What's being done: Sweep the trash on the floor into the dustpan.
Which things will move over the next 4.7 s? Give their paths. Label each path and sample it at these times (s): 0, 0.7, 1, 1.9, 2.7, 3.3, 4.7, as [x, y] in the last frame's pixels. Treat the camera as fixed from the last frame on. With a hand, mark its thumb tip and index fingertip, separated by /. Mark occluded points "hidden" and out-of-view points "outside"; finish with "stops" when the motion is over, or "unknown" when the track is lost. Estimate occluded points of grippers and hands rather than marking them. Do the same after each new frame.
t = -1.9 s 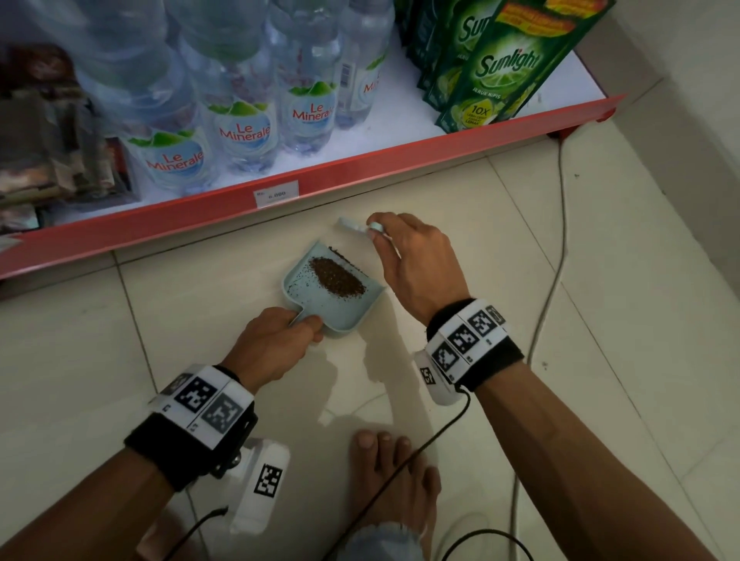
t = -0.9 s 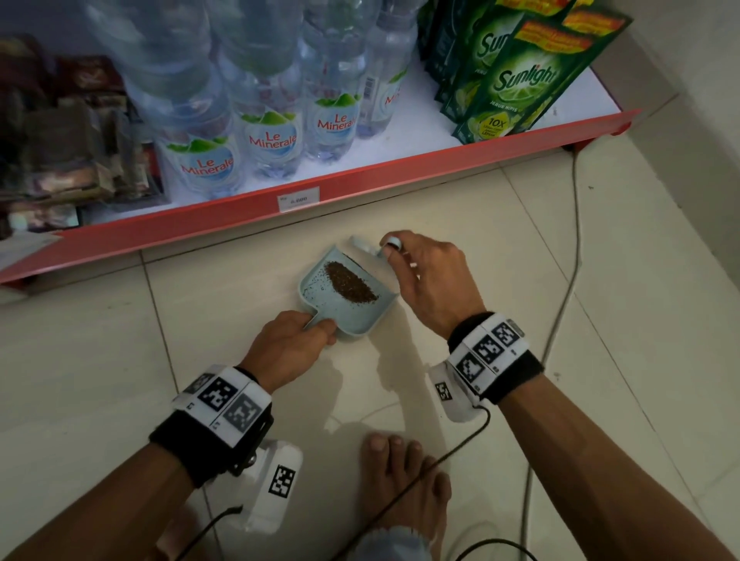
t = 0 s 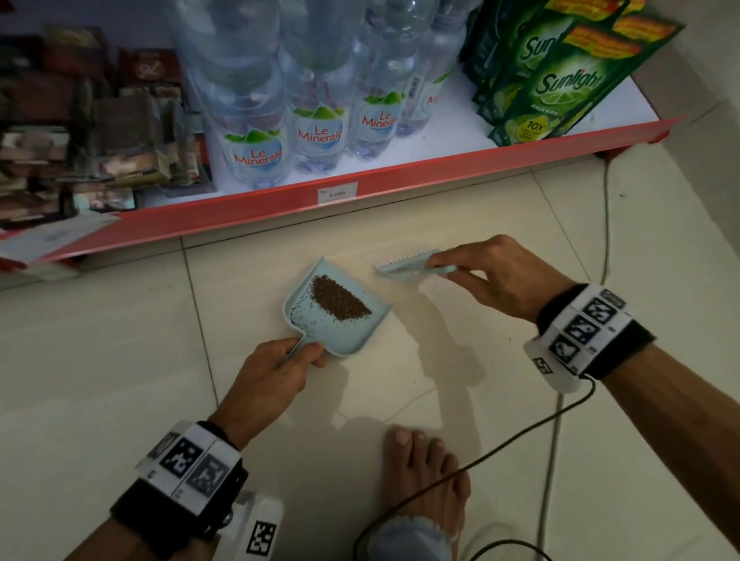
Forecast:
light blue dustpan: [334, 310] [329, 310] [336, 309] [330, 313] [325, 319] [353, 307] [360, 312]
small light blue hand brush: [414, 265] [437, 231] [452, 205] [413, 256] [363, 243] [446, 218] [397, 288]
pile of brown dirt: [339, 298] [333, 299] [339, 297] [336, 302] [329, 308] [358, 295] [364, 300]
left hand: [315, 340]/[318, 368] [308, 342]/[313, 369] [314, 340]/[318, 367] [309, 345]/[314, 370] [303, 352]/[308, 378] [335, 330]/[336, 358] [342, 336]/[335, 350]
right hand: [442, 267]/[427, 258] [459, 220]/[449, 216] [465, 214]/[457, 213] [445, 256]/[432, 244] [400, 222]/[392, 226] [477, 202]/[467, 201] [419, 263]/[412, 263]

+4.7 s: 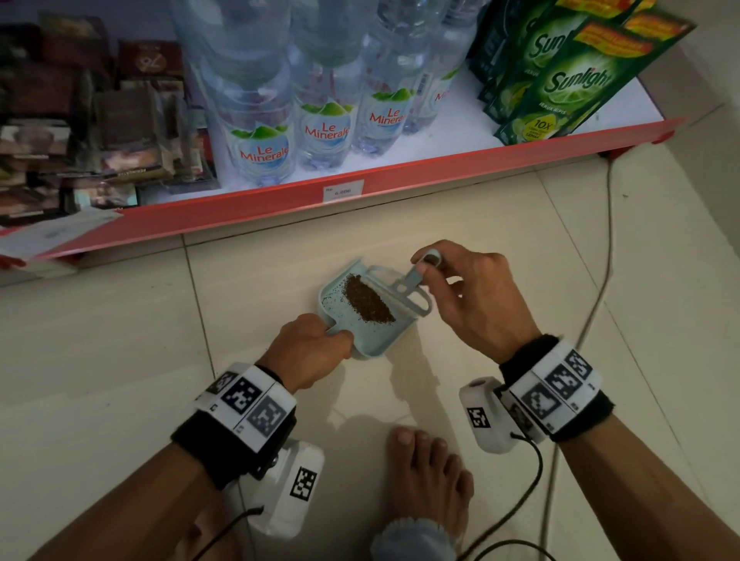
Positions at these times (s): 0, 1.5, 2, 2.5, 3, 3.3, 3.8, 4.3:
light blue dustpan: [364, 311] [344, 327] [338, 335] [333, 336] [330, 335] [324, 338] [327, 336] [239, 332]
small light blue hand brush: [404, 288] [403, 269] [379, 286] [362, 279] [355, 264] [368, 287] [358, 321] [245, 294]
pile of brown dirt: [368, 300] [347, 317] [339, 324] [335, 325] [331, 325] [327, 326] [326, 325] [235, 319]
left hand: [346, 335]/[338, 350] [327, 354]/[316, 375] [320, 363]/[305, 385] [315, 363]/[305, 384] [310, 364]/[303, 386] [306, 367]/[290, 389] [307, 364]/[297, 387] [217, 369]/[212, 409]
right hand: [425, 263]/[418, 262] [421, 263]/[415, 259] [397, 283]/[391, 282] [380, 284]/[373, 279] [375, 270]/[364, 263] [393, 262]/[384, 262] [374, 295]/[368, 298] [259, 260]/[251, 263]

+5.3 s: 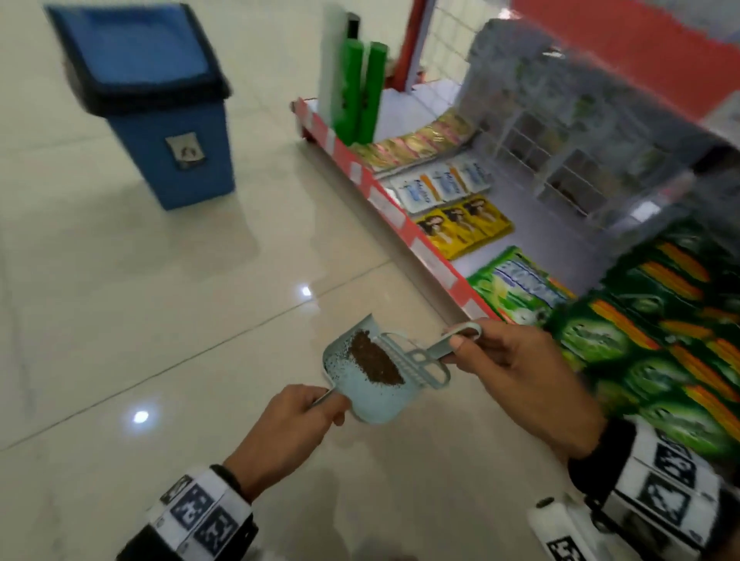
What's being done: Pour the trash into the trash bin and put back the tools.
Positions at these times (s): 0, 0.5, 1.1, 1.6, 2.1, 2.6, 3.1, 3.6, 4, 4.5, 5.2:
light blue dustpan: [370, 372] [172, 239] [56, 55] outside [123, 22] [135, 27] [126, 1] [124, 7] outside outside outside
small light blue hand brush: [422, 356] [198, 192] outside outside outside outside outside outside outside outside outside
pile of brown dirt: [375, 359] [175, 226] [59, 44] outside [114, 8] hidden hidden hidden hidden hidden hidden
blue swing lid of trash bin: [133, 44] [133, 44] [133, 44] [133, 44] [119, 9] [129, 22] [125, 14] [125, 16] outside [141, 44] [141, 44]
left hand: [343, 397]/[332, 429] [154, 271]/[145, 291] [32, 88]/[18, 102] outside [93, 25]/[91, 25] [88, 13]/[85, 33] outside/[84, 4] outside/[77, 3] outside outside outside
right hand: [452, 339]/[439, 340] [213, 157]/[212, 172] outside outside outside outside outside outside outside outside outside

